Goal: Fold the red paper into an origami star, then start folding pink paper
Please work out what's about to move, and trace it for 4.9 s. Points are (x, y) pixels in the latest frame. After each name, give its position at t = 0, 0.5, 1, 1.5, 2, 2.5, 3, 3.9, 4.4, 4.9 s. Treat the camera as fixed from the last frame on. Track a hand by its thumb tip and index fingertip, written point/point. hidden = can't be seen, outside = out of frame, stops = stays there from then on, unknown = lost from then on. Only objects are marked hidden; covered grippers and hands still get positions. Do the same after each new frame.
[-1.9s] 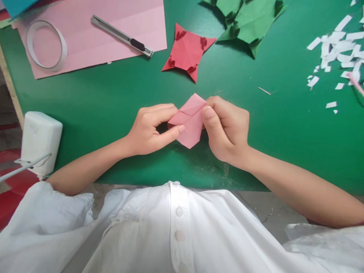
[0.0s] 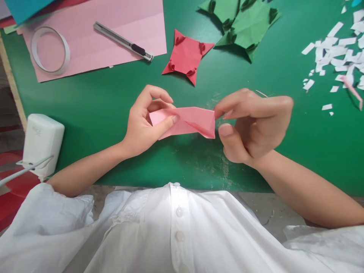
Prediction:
folded pink origami paper: (184, 122) (181, 120) (182, 118) (185, 122) (178, 114) (175, 127) (182, 125) (191, 135) (190, 138) (185, 141)
left hand: (180, 115)/(170, 106) (174, 115)/(180, 116) (180, 118)/(179, 113) (178, 120)/(191, 117) (178, 118)/(178, 100) (179, 114)/(171, 100) (181, 115)/(180, 102) (187, 129)/(191, 127) (186, 124)/(189, 132) (186, 125)/(188, 130)
right hand: (218, 127)/(219, 122) (209, 124)/(206, 126) (206, 125)/(196, 118) (202, 134)/(183, 114) (188, 134)/(187, 124) (197, 132)/(187, 134) (192, 122)/(199, 122) (188, 126)/(203, 128) (187, 121)/(208, 134) (192, 126)/(195, 136)

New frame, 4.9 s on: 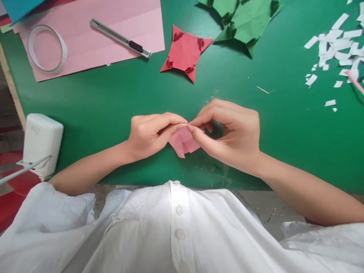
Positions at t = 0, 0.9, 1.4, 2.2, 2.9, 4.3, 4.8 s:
folded pink origami paper: (184, 140) (186, 145) (187, 140) (180, 146) (177, 144) (184, 141) (189, 144)
left hand: (185, 123)/(187, 128) (183, 126)/(183, 131) (182, 123)/(181, 129) (186, 137)/(192, 139) (189, 148)/(179, 151) (190, 129)/(189, 138) (190, 131)/(187, 136)
right hand: (191, 124)/(194, 134) (184, 127)/(194, 141) (189, 122)/(188, 130) (182, 131)/(186, 137) (189, 141)/(192, 147) (191, 128)/(195, 137) (189, 125)/(194, 130)

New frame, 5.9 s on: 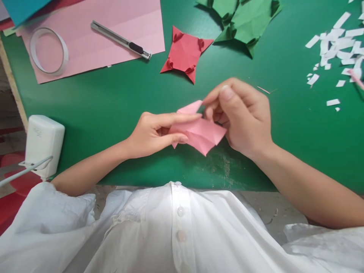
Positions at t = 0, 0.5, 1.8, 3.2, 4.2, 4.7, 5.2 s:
folded pink origami paper: (197, 130) (183, 102) (183, 108) (182, 101) (183, 116) (184, 122) (185, 127)
left hand: (189, 140)/(205, 117) (174, 111)/(179, 89) (175, 114)/(188, 117) (190, 128)/(182, 76) (187, 113)/(175, 100) (184, 120)/(179, 124) (194, 122)/(183, 130)
right hand: (219, 86)/(210, 110) (202, 109)/(203, 114) (189, 127)/(179, 102) (180, 115)/(183, 123) (191, 107)/(203, 117) (192, 111)/(194, 118) (185, 117)/(195, 125)

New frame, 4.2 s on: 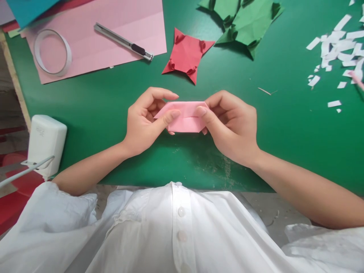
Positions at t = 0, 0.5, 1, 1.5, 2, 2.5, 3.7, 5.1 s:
folded pink origami paper: (184, 117) (186, 122) (187, 128) (186, 129) (193, 113) (191, 104) (184, 124) (184, 126)
left hand: (189, 114)/(177, 101) (186, 121)/(180, 124) (195, 123)/(184, 130) (191, 118)/(182, 128) (190, 112)/(173, 119) (182, 105)/(167, 107) (181, 114)/(183, 104) (180, 110)/(183, 102)
right hand: (193, 108)/(204, 118) (194, 112)/(195, 119) (186, 118)/(196, 126) (185, 116)/(193, 126) (200, 97)/(211, 108) (204, 95)/(221, 102) (191, 115)/(200, 127) (190, 109)/(194, 121)

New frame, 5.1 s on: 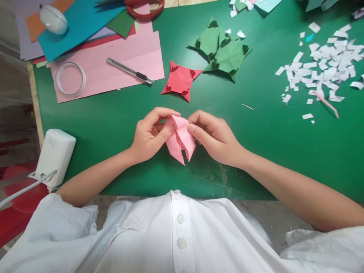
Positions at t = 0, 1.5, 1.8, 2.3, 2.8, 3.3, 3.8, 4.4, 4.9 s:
folded pink origami paper: (180, 138) (183, 143) (185, 143) (182, 141) (181, 137) (181, 138) (183, 132) stops
left hand: (176, 124)/(179, 118) (179, 131)/(184, 131) (181, 140)/(188, 131) (185, 131)/(182, 130) (184, 125)/(182, 128) (185, 123)/(181, 128) (188, 125)/(180, 124) (180, 125)/(178, 130) (180, 129)/(179, 127)
right hand: (185, 124)/(190, 133) (185, 128)/(186, 137) (188, 125)/(187, 135) (185, 127)/(185, 136) (188, 127)/(187, 136) (186, 125)/(189, 136) (185, 126)/(189, 124) (190, 124)/(186, 129) (188, 123)/(186, 127)

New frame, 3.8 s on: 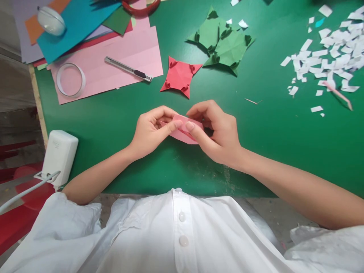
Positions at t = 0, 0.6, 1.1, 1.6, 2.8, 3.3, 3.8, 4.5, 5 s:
left hand: (188, 122)/(180, 121) (181, 122)/(178, 127) (181, 127)/(180, 125) (180, 129)/(184, 126) (171, 137)/(177, 137) (171, 140)/(175, 137) (171, 138)/(173, 135) (174, 141)/(182, 129) (178, 155)/(186, 131)
right hand: (184, 123)/(189, 121) (191, 121)/(187, 126) (189, 121)/(187, 124) (187, 124)/(187, 126) (188, 126)/(190, 134) (189, 126)/(192, 133) (190, 124)/(187, 118) (192, 125)/(189, 112) (195, 120)/(193, 114)

